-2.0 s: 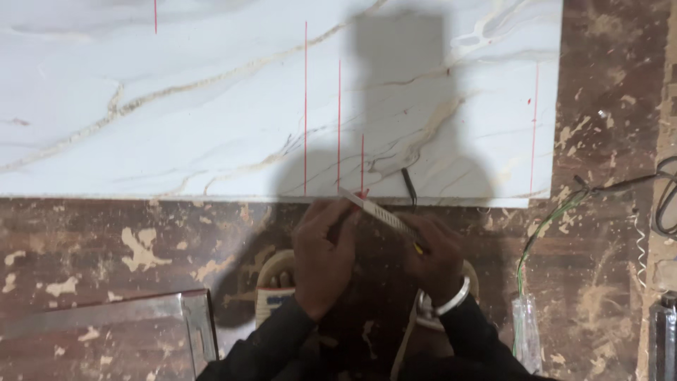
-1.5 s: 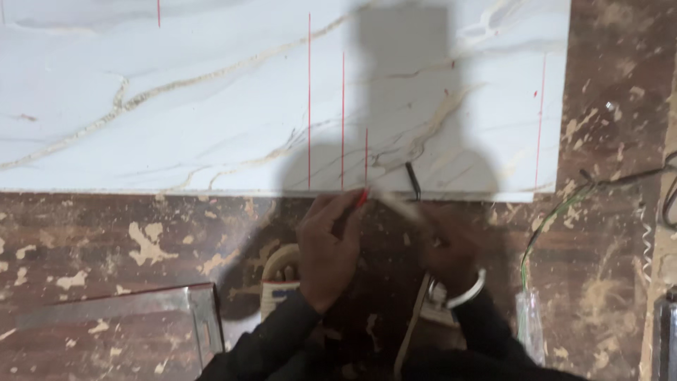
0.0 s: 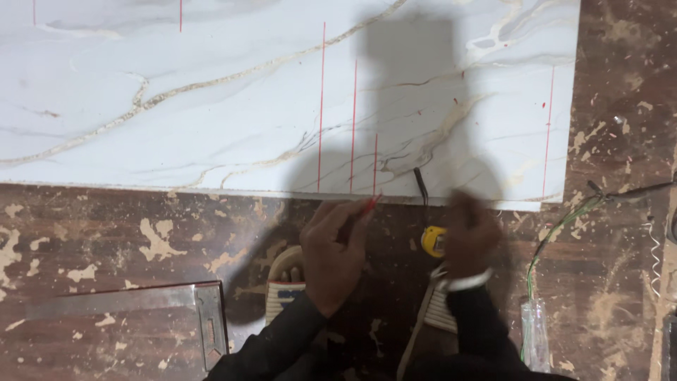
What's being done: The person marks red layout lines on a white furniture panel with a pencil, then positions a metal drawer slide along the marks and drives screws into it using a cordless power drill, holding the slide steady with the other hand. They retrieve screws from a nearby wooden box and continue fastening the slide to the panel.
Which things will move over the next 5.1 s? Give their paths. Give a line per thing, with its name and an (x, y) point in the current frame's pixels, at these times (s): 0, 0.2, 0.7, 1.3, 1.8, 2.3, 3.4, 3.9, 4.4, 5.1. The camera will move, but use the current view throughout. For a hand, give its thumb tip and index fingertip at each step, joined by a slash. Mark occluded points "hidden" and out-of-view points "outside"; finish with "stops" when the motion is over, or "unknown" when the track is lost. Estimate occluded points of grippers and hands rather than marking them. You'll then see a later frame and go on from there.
red pencil: (368, 207) (366, 199) (365, 202) (364, 193) (364, 197) (366, 197) (360, 202) (359, 200) (361, 204) (355, 204)
white utility knife: (457, 185) (423, 215) (416, 209) (415, 206) (453, 172) (423, 195) (385, 209) (381, 212) (385, 209) (388, 208)
left hand: (364, 217)/(364, 203) (362, 209)/(363, 194) (366, 211)/(363, 200) (365, 202)/(363, 190) (363, 204)/(362, 189) (362, 206)/(363, 193) (360, 206)/(356, 198) stops
right hand: (459, 197)/(456, 192) (432, 213)/(434, 206) (425, 213)/(426, 206) (419, 209)/(426, 201) (454, 188)/(457, 183) (441, 194)/(439, 194) (399, 221)/(399, 211) (399, 230)/(401, 217) (408, 223)/(410, 211) (397, 221)/(400, 206)

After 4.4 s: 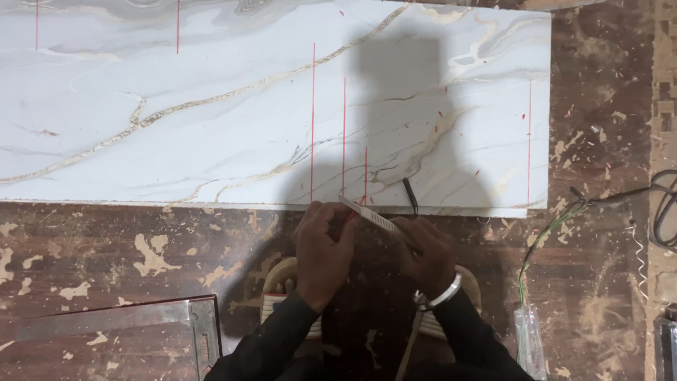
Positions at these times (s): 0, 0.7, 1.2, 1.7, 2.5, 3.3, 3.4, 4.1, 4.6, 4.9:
white utility knife: (378, 220) (381, 219) (381, 218) (438, 211) (388, 218) (376, 220) (396, 202) (429, 183) (414, 201) (374, 218)
right hand: (401, 233)/(402, 221) (390, 231)/(392, 217) (401, 232)/(402, 220) (428, 211)/(438, 197) (396, 227)/(400, 216) (389, 232)/(391, 221) (410, 212)/(410, 201) (431, 199)/(432, 194) (418, 206)/(419, 202) (389, 230)/(393, 221)

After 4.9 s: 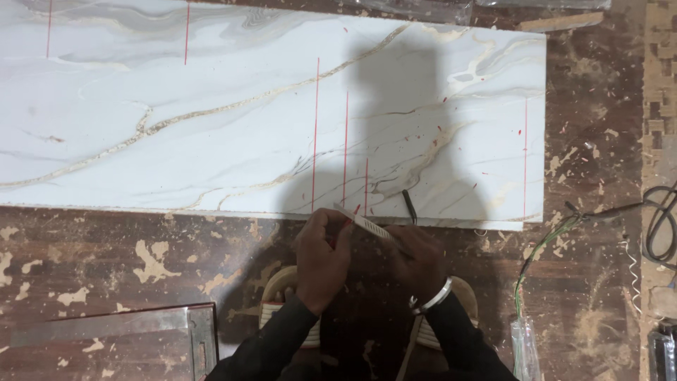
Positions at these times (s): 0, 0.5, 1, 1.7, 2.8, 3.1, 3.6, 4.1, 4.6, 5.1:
red pencil: (350, 220) (348, 218) (346, 217) (340, 219) (341, 220) (341, 219) (348, 221) (356, 217) (357, 200) (384, 182)
white utility knife: (372, 228) (382, 226) (394, 223) (405, 219) (415, 210) (382, 225) (419, 201) (415, 213) (470, 211) (538, 230)
left hand: (350, 224)/(345, 221) (350, 221)/(344, 216) (348, 220)/(342, 215) (346, 218)/(338, 215) (346, 221)/(341, 218) (349, 219)/(342, 214) (354, 220)/(348, 216) (361, 217)/(355, 214) (361, 204)/(353, 198) (390, 189)/(381, 187)
right hand: (388, 240)/(391, 231) (396, 236)/(397, 226) (399, 225)/(400, 217) (405, 224)/(411, 216) (422, 211)/(424, 206) (393, 238)/(395, 230) (425, 221)/(407, 223) (415, 240)/(410, 202) (461, 212)/(466, 191) (395, 217)/(395, 199)

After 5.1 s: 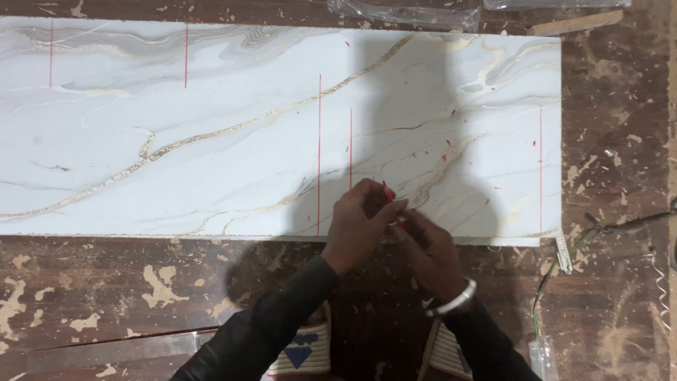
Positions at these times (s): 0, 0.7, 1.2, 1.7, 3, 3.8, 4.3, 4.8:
red pencil: (391, 201) (430, 140) (415, 147) (540, 285) (340, 315) (334, 299) stops
wooden strip: (578, 23) (578, 23) (578, 23) (578, 23) (578, 23) (578, 23) (565, 20) (575, 209)
left hand: (398, 206)/(389, 202) (376, 167)/(405, 125) (343, 173)/(376, 137) (374, 132)/(400, 99) (381, 95)/(391, 88) (485, 43)/(523, 32) (539, 51)/(536, 46) (486, 209)/(533, 199)
right hand: (404, 232)/(404, 212) (412, 177)/(408, 187) (386, 188)/(382, 192) (515, 321)/(506, 336) (340, 321)/(335, 336) (245, 203)/(256, 202) (282, 218)/(292, 221) (434, 274)/(454, 279)

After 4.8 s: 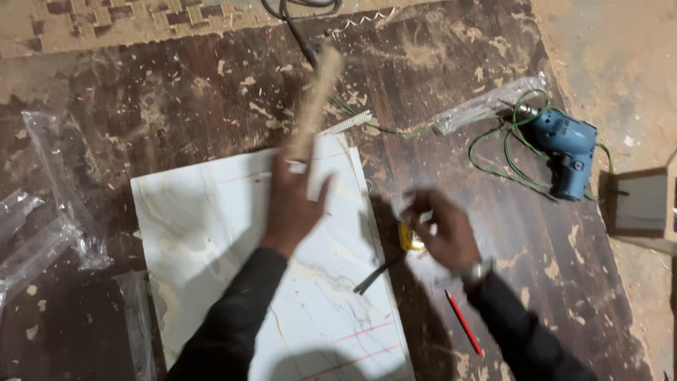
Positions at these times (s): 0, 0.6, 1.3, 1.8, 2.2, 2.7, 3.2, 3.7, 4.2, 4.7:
wooden strip: (315, 104) (355, 148) (356, 145) (358, 153) (361, 139) (371, 139) (219, 324) (209, 334) stops
black metal drawer slide: hidden outside outside outside (427, 23) (446, 304) outside outside (355, 331) (360, 344)
clear plastic sleeve: hidden hidden hidden outside (428, 22) (488, 348) outside outside outside outside
left hand: (332, 178)/(313, 139) (371, 223)/(345, 186) (376, 221)/(348, 178) (371, 229)/(347, 187) (374, 218)/(350, 173) (366, 195)/(357, 162) outside/(247, 348) outside (371, 349)/(369, 324) (367, 330)/(361, 308)
right hand: (409, 218)/(408, 198) (402, 17)/outside (412, 26)/outside (403, 26)/outside (414, 44)/(413, 21) (431, 296)/(438, 300) outside (323, 353)/(326, 337) (306, 337)/(301, 318) outside/(368, 330)

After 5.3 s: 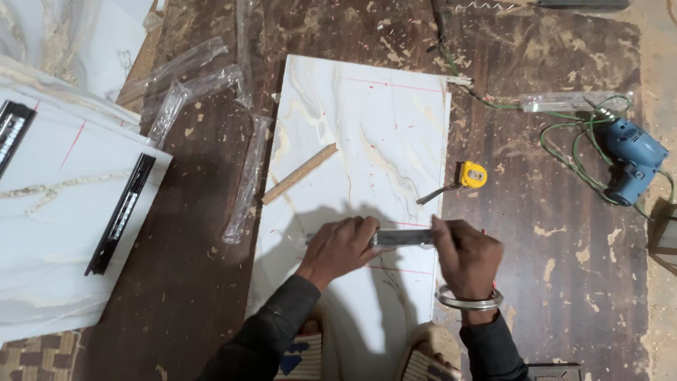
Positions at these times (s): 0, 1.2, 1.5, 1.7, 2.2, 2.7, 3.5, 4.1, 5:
black metal drawer slide: (389, 238) (567, 257) (419, 230) (402, 240) (378, 252) (386, 248) (396, 246) (399, 233) (388, 235)
clear plastic sleeve: (389, 238) (492, 195) stops
left hand: (381, 247)/(368, 231) (412, 250)/(414, 225) (383, 203)/(386, 183) (368, 197)/(346, 179) (363, 216)/(366, 207) (371, 227)/(373, 209) (362, 220)/(360, 218) (333, 221)/(332, 210) (323, 223)/(326, 221)
right hand: (437, 219)/(440, 225) (602, 328)/(590, 299) (464, 278)/(443, 258) (454, 277)/(436, 260) (411, 285)/(399, 273) (393, 270)/(403, 268) (422, 263)/(433, 271) (463, 257)/(478, 242) (447, 255)/(459, 239)

